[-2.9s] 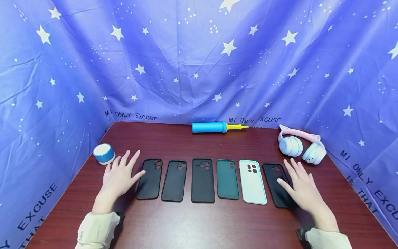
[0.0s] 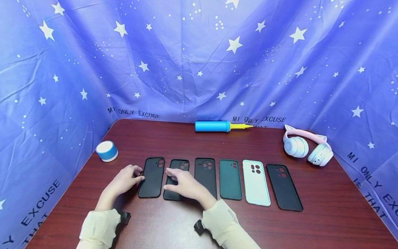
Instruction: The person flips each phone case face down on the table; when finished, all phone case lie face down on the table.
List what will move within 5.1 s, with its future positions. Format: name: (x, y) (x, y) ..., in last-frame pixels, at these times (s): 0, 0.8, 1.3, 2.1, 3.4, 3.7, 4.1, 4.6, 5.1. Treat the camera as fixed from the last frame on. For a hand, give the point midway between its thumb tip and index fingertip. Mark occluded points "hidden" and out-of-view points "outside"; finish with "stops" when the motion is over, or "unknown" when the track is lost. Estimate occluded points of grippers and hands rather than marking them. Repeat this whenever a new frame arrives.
left hand: (145, 176) (145, 176) (144, 176) (142, 173) (151, 170) (151, 174) (146, 176) stops
right hand: (166, 178) (159, 183) (158, 185) (155, 183) (151, 178) (152, 177) (156, 177) (161, 181) (161, 181)

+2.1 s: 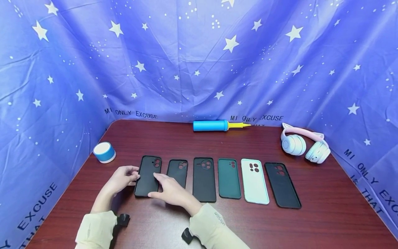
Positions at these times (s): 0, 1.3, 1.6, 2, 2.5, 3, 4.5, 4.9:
left hand: (140, 174) (149, 171) (149, 175) (145, 176) (143, 176) (142, 175) (169, 175) (169, 173)
right hand: (153, 183) (150, 178) (151, 178) (155, 178) (159, 181) (160, 181) (186, 176) (186, 175)

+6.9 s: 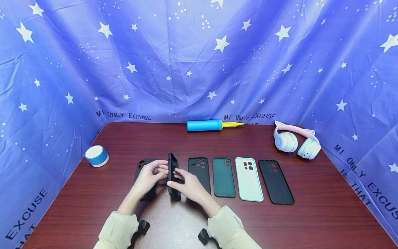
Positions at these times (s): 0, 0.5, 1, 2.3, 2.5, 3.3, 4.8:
left hand: (170, 167) (171, 172) (170, 175) (166, 174) (165, 174) (167, 166) (193, 169)
right hand: (174, 175) (173, 175) (176, 173) (181, 175) (180, 176) (190, 170) (201, 169)

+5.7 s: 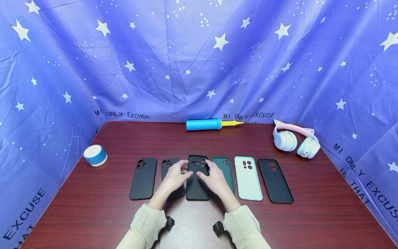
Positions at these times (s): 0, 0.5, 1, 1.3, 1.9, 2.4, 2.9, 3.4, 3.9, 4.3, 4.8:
right hand: (205, 167) (203, 167) (200, 170) (200, 169) (197, 168) (196, 167) (199, 165) (208, 166) (208, 171) (207, 172) (205, 174)

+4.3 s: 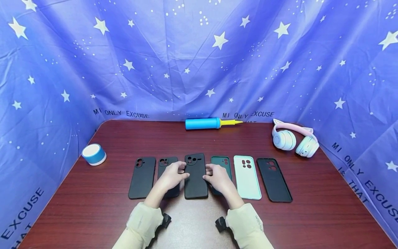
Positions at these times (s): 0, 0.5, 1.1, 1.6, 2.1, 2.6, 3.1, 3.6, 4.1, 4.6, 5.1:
left hand: (190, 170) (189, 170) (188, 169) (189, 163) (203, 158) (214, 166) (217, 168) (215, 167) (214, 169) (214, 169) (218, 166)
right hand: (206, 171) (204, 173) (203, 172) (207, 166) (223, 163) (231, 166) (231, 167) (231, 167) (230, 167) (228, 168) (226, 167)

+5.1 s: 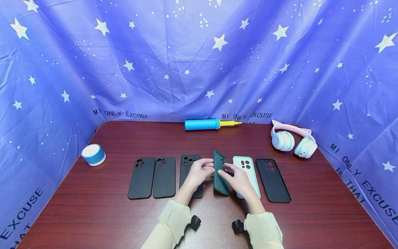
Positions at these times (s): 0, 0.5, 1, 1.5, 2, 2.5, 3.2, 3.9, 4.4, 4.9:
right hand: (225, 167) (222, 167) (222, 167) (224, 166) (231, 166) (230, 170) (228, 171) (226, 171) (224, 171) (238, 165)

